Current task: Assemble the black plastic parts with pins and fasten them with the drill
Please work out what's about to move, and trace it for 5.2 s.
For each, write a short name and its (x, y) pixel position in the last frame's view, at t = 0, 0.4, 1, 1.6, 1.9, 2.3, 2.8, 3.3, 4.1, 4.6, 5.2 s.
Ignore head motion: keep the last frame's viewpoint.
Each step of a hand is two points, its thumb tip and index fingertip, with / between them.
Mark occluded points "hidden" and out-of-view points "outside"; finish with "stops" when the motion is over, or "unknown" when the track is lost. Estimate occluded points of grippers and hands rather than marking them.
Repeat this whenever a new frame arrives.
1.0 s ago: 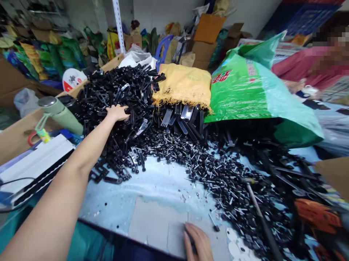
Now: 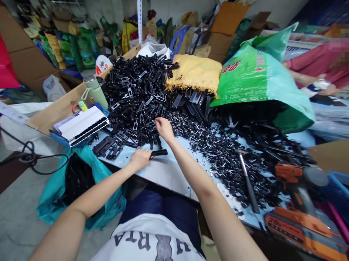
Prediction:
black plastic link arm: (158, 153) (147, 154) (146, 161) (180, 166) (169, 145) (170, 168) (170, 169) (168, 165) (174, 163) (178, 170) (184, 167)
black plastic channel housing: hidden hidden hidden hidden hidden (185, 151) (193, 171) (188, 156) (180, 165) (187, 174) (186, 172)
left hand: (152, 156)/(150, 156) (152, 162)/(154, 155) (142, 164)/(143, 161) (177, 168)/(175, 168) (167, 149)/(166, 149) (168, 171)/(167, 170) (168, 173)/(168, 162) (165, 167)/(167, 160) (172, 166)/(173, 156) (178, 171)/(179, 159) (178, 168)/(183, 160)
right hand: (157, 122)/(154, 121) (139, 124)/(140, 121) outside (202, 117)/(204, 115) (197, 114)/(200, 111) (184, 158)/(185, 149) (196, 176)/(199, 168) (185, 163)/(195, 159) (185, 169)/(176, 162) (186, 170)/(182, 156) (182, 176)/(181, 160)

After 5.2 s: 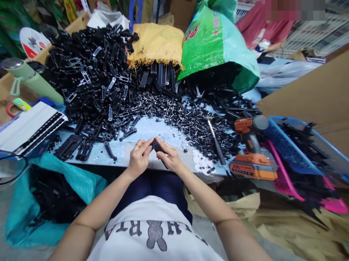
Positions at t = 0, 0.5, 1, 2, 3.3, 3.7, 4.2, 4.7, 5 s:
black plastic link arm: (152, 145) hidden hidden hidden hidden (141, 164) stops
black plastic channel housing: (159, 150) (160, 157) (156, 153) (149, 154) stops
left hand: (151, 148)/(154, 139) (153, 154)/(162, 152) (148, 153)/(154, 146) (167, 162)/(165, 148) (161, 123)/(158, 126) (143, 142)/(142, 142) (133, 149)/(134, 148) (135, 150)/(135, 151) (138, 153)/(138, 152)
right hand: (156, 155)/(153, 139) (195, 109)/(196, 105) (225, 107)/(231, 105) (174, 168)/(177, 163) unknown

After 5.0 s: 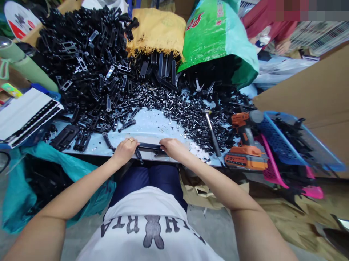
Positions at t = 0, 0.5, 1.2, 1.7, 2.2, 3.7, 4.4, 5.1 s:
black plastic link arm: (139, 155) (151, 152) (154, 151) (162, 180) (165, 139) hidden hidden hidden
black plastic channel housing: (148, 146) (156, 148) (159, 150) (167, 180) (167, 138) (149, 118) stops
long black plastic bar: (162, 154) (165, 154) (179, 151) (171, 184) (169, 142) (149, 122) stops
black plastic channel housing: hidden hidden hidden hidden hidden (155, 141) (167, 135) (166, 137)
black plastic link arm: hidden hidden hidden hidden hidden hidden (148, 138) (158, 136)
left hand: (137, 144)/(137, 142) (151, 157)/(154, 146) (156, 143)/(146, 147) (154, 167)/(148, 167) (167, 147)/(167, 131) (131, 106)/(134, 111) (151, 140)/(150, 138) (158, 140)/(160, 133)
right hand: (163, 147)/(162, 148) (164, 157)/(160, 147) (159, 159)/(160, 143) (181, 183)/(180, 172) (161, 111)/(161, 107) (157, 144)/(157, 135) (166, 138)/(165, 131) (162, 141)/(160, 130)

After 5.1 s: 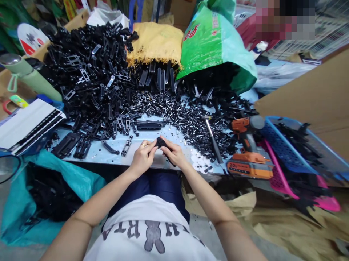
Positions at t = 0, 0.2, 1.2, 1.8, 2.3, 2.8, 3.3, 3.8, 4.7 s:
black plastic channel housing: (163, 146) (160, 144) (161, 146) (148, 151) (149, 152) (160, 147) (160, 147) (158, 149) (165, 157)
black plastic link arm: (155, 144) (155, 141) (151, 161) hidden hidden (151, 157) (151, 157) (150, 157) (162, 160)
long black plastic bar: hidden hidden hidden (165, 157) (166, 154) (178, 156) (178, 156) (178, 156) (174, 164)
left hand: (156, 148)/(159, 140) (153, 144)/(156, 136) (148, 151)/(161, 147) (163, 163)/(161, 151) (164, 159)/(161, 150) (171, 121)/(171, 123) (141, 144)/(144, 143) (145, 147)/(148, 145) (166, 166)/(162, 156)
right hand: (161, 149)/(158, 137) (157, 149)/(157, 135) (207, 94)/(204, 96) (166, 164)/(169, 160) (167, 158)/(170, 155) (179, 138)/(179, 136) (178, 135)/(177, 134) (173, 146)/(172, 146) (176, 161)/(185, 162)

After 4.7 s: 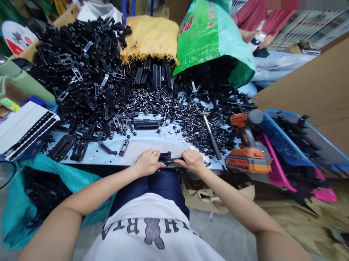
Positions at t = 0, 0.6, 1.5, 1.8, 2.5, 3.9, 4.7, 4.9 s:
black plastic channel housing: (162, 156) (170, 202) (143, 130) stops
black plastic link arm: (159, 159) (162, 201) hidden hidden hidden hidden hidden hidden
long black plastic bar: (172, 163) (182, 209) (144, 134) (142, 134) stops
black plastic link arm: (124, 147) (124, 147) (123, 143) (123, 142) (148, 143) hidden hidden hidden
black plastic channel housing: hidden hidden hidden hidden (160, 150) (150, 151) (149, 150) (147, 151)
left hand: (165, 165)/(160, 155) (149, 193)/(168, 189) (137, 133)/(132, 124) (123, 146)/(119, 142) (146, 146)/(149, 138) (148, 153)/(157, 150) stops
right hand: (174, 160)/(183, 160) (182, 179)/(163, 173) unknown

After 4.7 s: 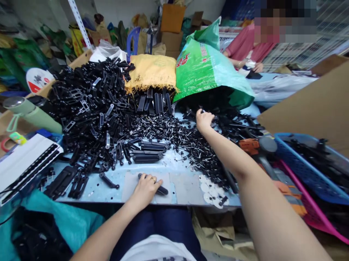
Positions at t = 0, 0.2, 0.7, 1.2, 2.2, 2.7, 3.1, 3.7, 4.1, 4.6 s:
black plastic link arm: hidden hidden hidden hidden (154, 197) (154, 197) (154, 197) (152, 196) (152, 197) (161, 191)
black plastic channel housing: (154, 185) (152, 187) (151, 190) (150, 193) (162, 191) (162, 191) (162, 191) (158, 191) (158, 193) (168, 188)
long black plastic bar: hidden (204, 135) (180, 201) (173, 203) (183, 203) (183, 203) (183, 203) (183, 203) (183, 203) (177, 198)
left hand: (154, 186)/(162, 181) (153, 186)/(161, 180) (163, 191)/(164, 183) (170, 206)/(164, 184) (181, 164)/(185, 161) (149, 175)/(148, 168) (141, 185)/(143, 179) (143, 189)/(149, 183) (143, 189)/(148, 186) (167, 195)/(163, 180)
right hand: (198, 117)/(201, 111) (215, 131)/(215, 126) (187, 197)/(187, 189) (176, 202)/(177, 195) (186, 179)/(186, 176) (180, 153)/(180, 150) (176, 163)/(177, 159) (173, 186)/(172, 181) (173, 187)/(171, 181) (175, 197)/(178, 181)

